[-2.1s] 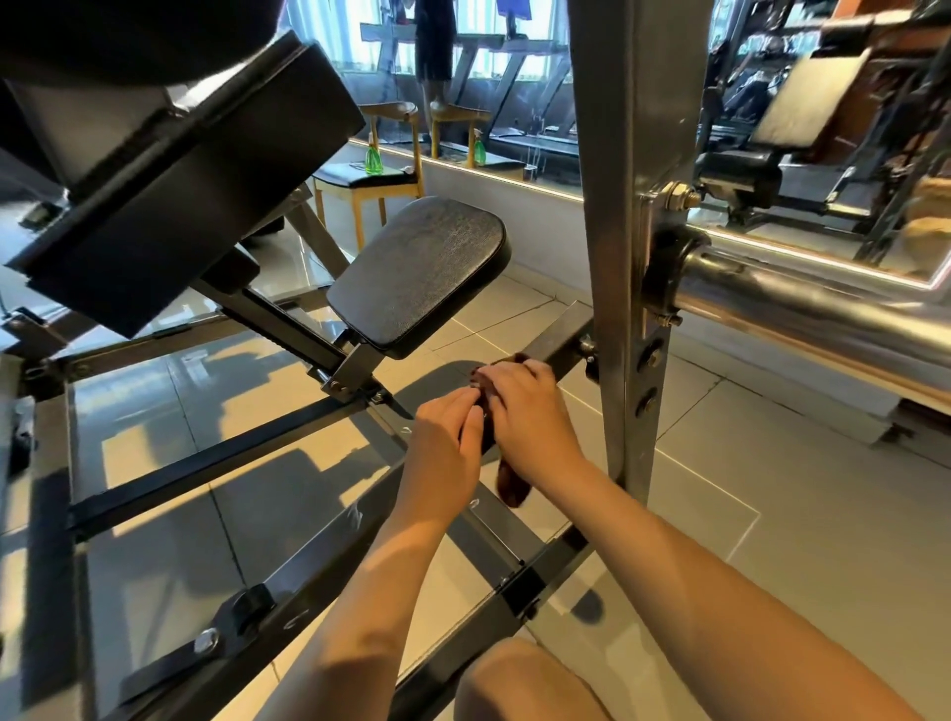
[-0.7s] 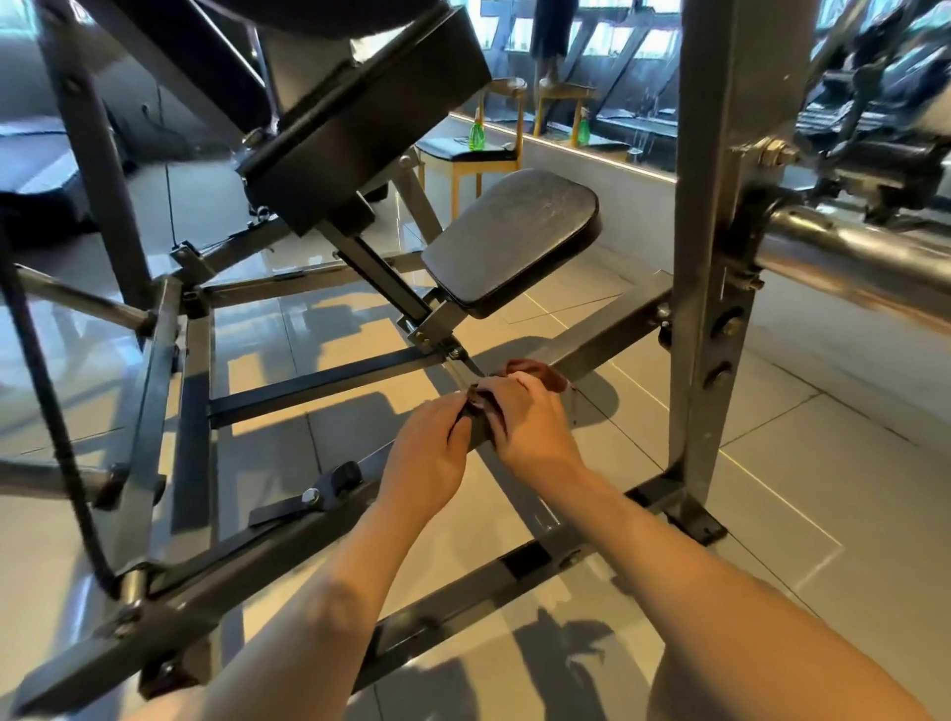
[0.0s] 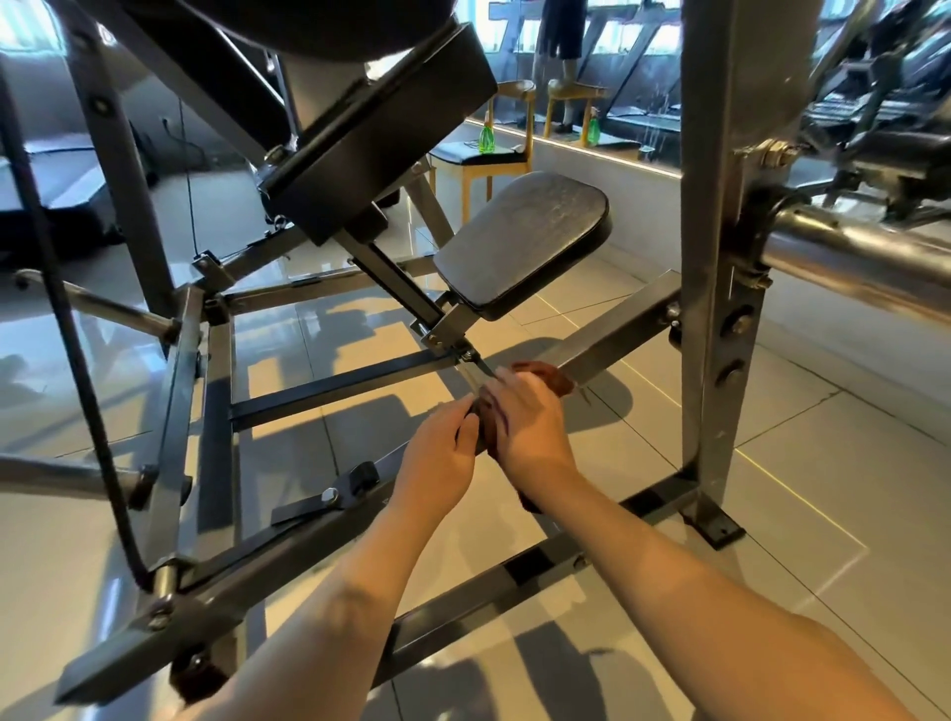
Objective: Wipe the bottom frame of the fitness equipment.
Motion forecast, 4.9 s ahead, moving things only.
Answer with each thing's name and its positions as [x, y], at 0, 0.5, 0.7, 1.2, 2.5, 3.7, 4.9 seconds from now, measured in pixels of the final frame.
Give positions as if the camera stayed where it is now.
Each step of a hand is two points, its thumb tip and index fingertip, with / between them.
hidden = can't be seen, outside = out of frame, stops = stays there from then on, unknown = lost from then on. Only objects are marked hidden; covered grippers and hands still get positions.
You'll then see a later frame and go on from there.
brown cleaning cloth: [520, 389] [518, 392] [486, 441] [478, 442] [478, 458] [536, 432] [531, 419]
left hand: [476, 415]/[491, 414] [467, 430]/[473, 406] [456, 441]/[458, 412] [450, 440]/[452, 412] [456, 435]/[463, 411] [499, 434]/[510, 411] [480, 443]/[482, 413]
right hand: [488, 407]/[488, 378] [478, 416]/[476, 409] [482, 404]/[477, 400] [483, 413]/[477, 405] [470, 440]/[458, 434] [558, 416]/[560, 402] [522, 416]/[522, 399]

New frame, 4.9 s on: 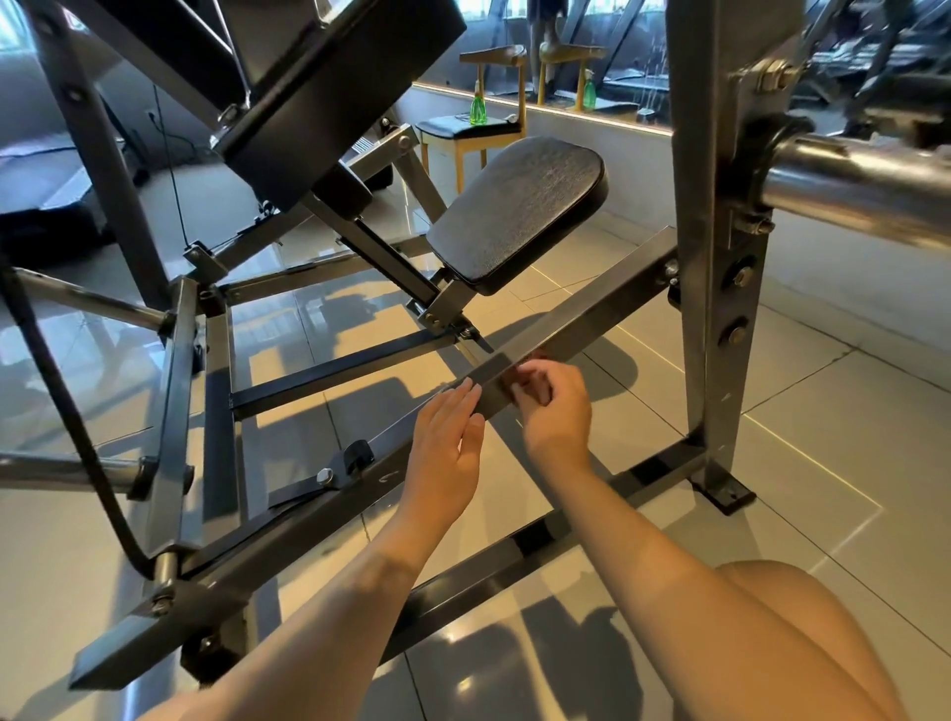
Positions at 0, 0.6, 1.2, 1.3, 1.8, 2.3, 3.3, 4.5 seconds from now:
brown cleaning cloth: [526, 388] [507, 408] [566, 359] [608, 326] [625, 309] [599, 333] [435, 402] [458, 417]
left hand: [474, 416]/[475, 385] [475, 417]/[475, 387] [524, 383]/[527, 354] [531, 379]/[535, 348] [563, 344]/[558, 324] [559, 343]/[557, 326] [420, 398]/[421, 368] [460, 423]/[464, 393]
right hand: [517, 386]/[516, 369] [493, 416]/[488, 395] [564, 342]/[560, 331] [611, 310]/[612, 297] [620, 305]/[624, 289] [598, 318]/[601, 304] [477, 382]/[468, 361] [491, 401]/[479, 378]

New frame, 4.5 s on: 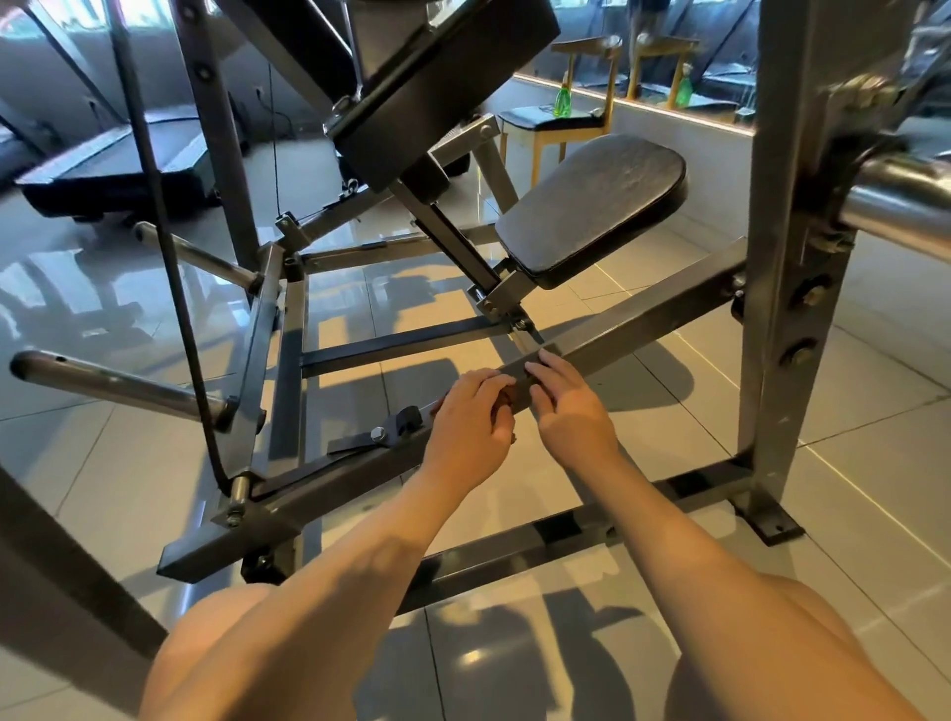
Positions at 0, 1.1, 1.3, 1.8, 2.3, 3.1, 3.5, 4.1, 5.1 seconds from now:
brown cleaning cloth: [504, 398] [499, 405] [525, 402] [482, 463] [429, 490] [452, 464] [416, 488] [449, 464] [465, 446]
left hand: [505, 403]/[512, 377] [501, 412]/[511, 394] [530, 404]/[536, 380] [483, 449]/[471, 430] [419, 486]/[402, 463] [444, 454]/[429, 442] [405, 478]/[391, 469] [441, 451]/[429, 443] [393, 473]/[383, 435]
right hand: [537, 388]/[528, 365] [526, 405]/[520, 366] [541, 396]/[530, 360] [491, 436]/[476, 416] [486, 448]/[471, 439] [498, 433]/[488, 414] [493, 436]/[485, 415] [491, 439]/[486, 415] [469, 438]/[477, 418]

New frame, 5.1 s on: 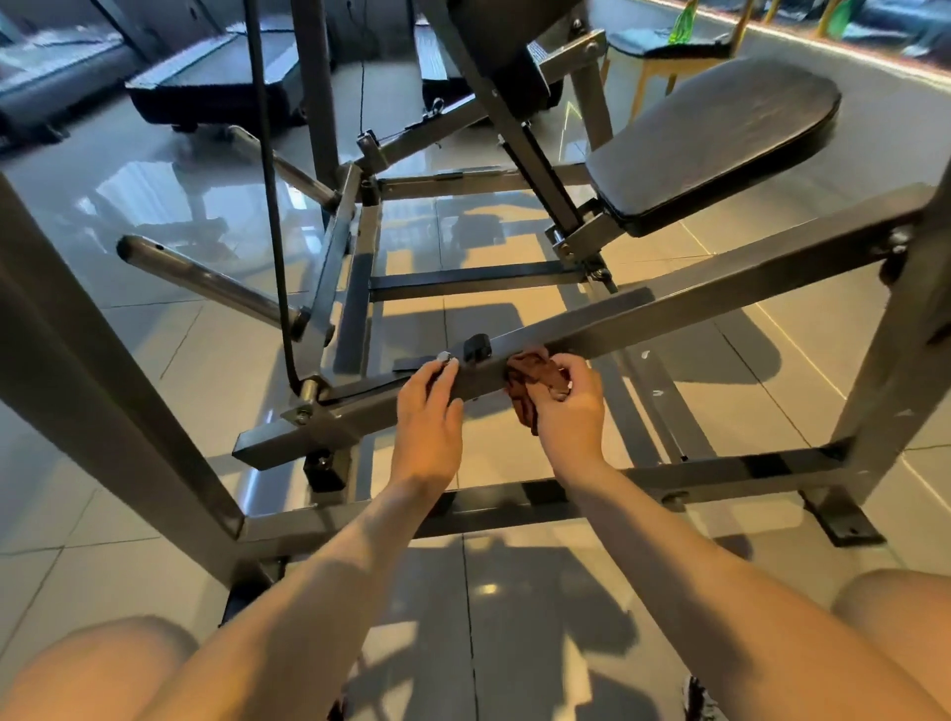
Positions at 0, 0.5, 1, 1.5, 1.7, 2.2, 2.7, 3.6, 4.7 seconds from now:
brown cleaning cloth: [532, 384] [544, 370] [595, 356] [564, 368] [582, 366] [561, 367] [557, 367] [628, 353] [594, 366]
left hand: [455, 399]/[450, 360] [466, 363]/[473, 331] [530, 348]/[544, 330] [531, 348]/[545, 333] [532, 344]/[546, 331] [534, 344]/[547, 330] [534, 341]/[549, 331] [608, 322]/[623, 304] [564, 358]/[573, 331]
right hand: [538, 376]/[548, 357] [552, 368]/[563, 354] [603, 351]/[619, 336] [569, 371]/[576, 353] [592, 369]/[602, 342] [553, 372]/[561, 356] [565, 343]/[578, 341] [643, 328]/[648, 323] [594, 346]/[604, 332]

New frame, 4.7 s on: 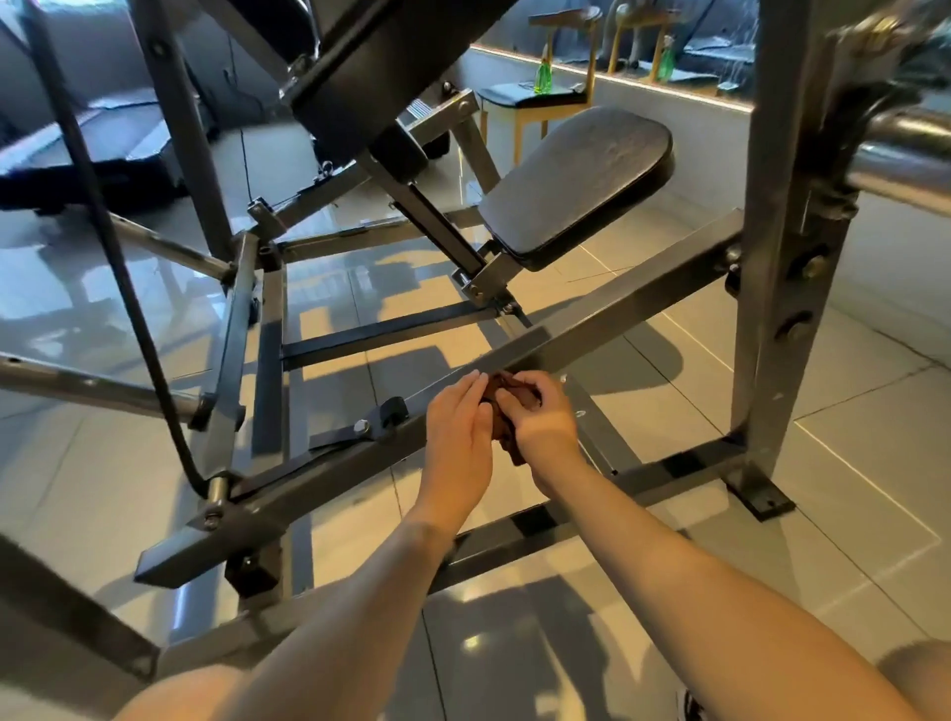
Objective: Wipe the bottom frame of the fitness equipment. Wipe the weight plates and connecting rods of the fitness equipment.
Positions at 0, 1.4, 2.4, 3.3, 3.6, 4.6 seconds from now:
brown cleaning cloth: [508, 409] outside hidden hidden hidden hidden
left hand: [478, 407]/[482, 378] outside unknown
right hand: [505, 390]/[511, 375] [213, 685]/[178, 703] unknown

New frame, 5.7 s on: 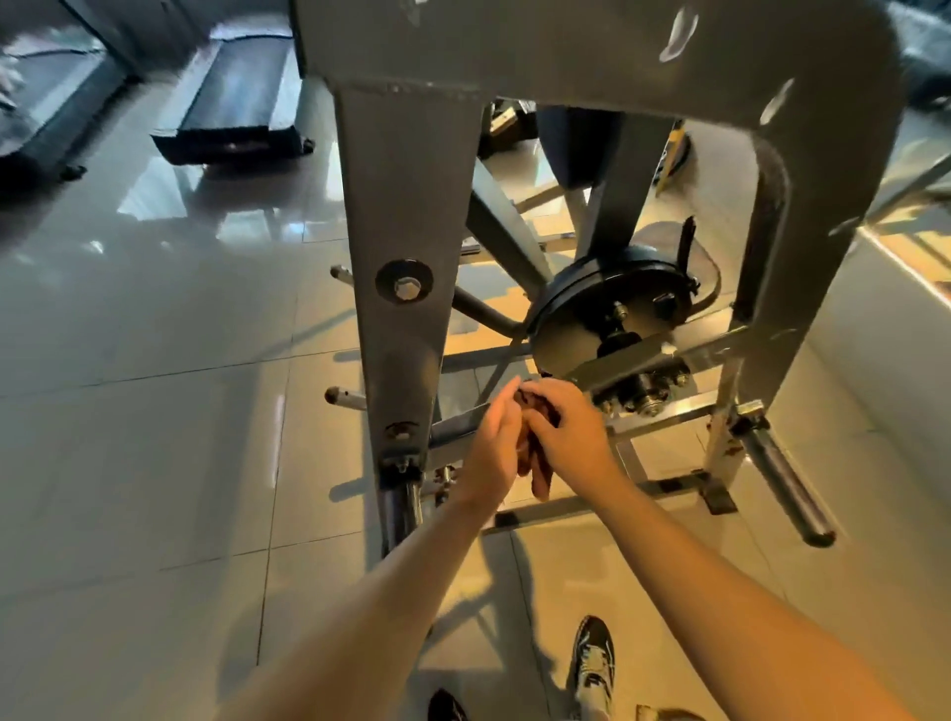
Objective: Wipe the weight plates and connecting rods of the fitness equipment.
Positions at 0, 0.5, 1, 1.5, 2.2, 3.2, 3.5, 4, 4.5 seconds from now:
brown cleaning cloth: [533, 439] [561, 409] [545, 395] [533, 393] [539, 401] [560, 395] [533, 408] [529, 414] [504, 443]
left hand: [514, 414]/[518, 394] [479, 421]/[477, 417] [486, 428]/[489, 414] [482, 425]/[484, 416] [473, 434]/[477, 415] [474, 438]/[475, 418] [493, 443]/[486, 429] [463, 453]/[461, 431] [484, 444]/[482, 420]
right hand: [528, 408]/[519, 389] [507, 411]/[500, 378] [503, 424]/[493, 386] [481, 430]/[478, 401] [553, 391]/[555, 366] [562, 392]/[567, 369] [540, 406]/[534, 386] [536, 411]/[528, 389] [496, 428]/[481, 416]

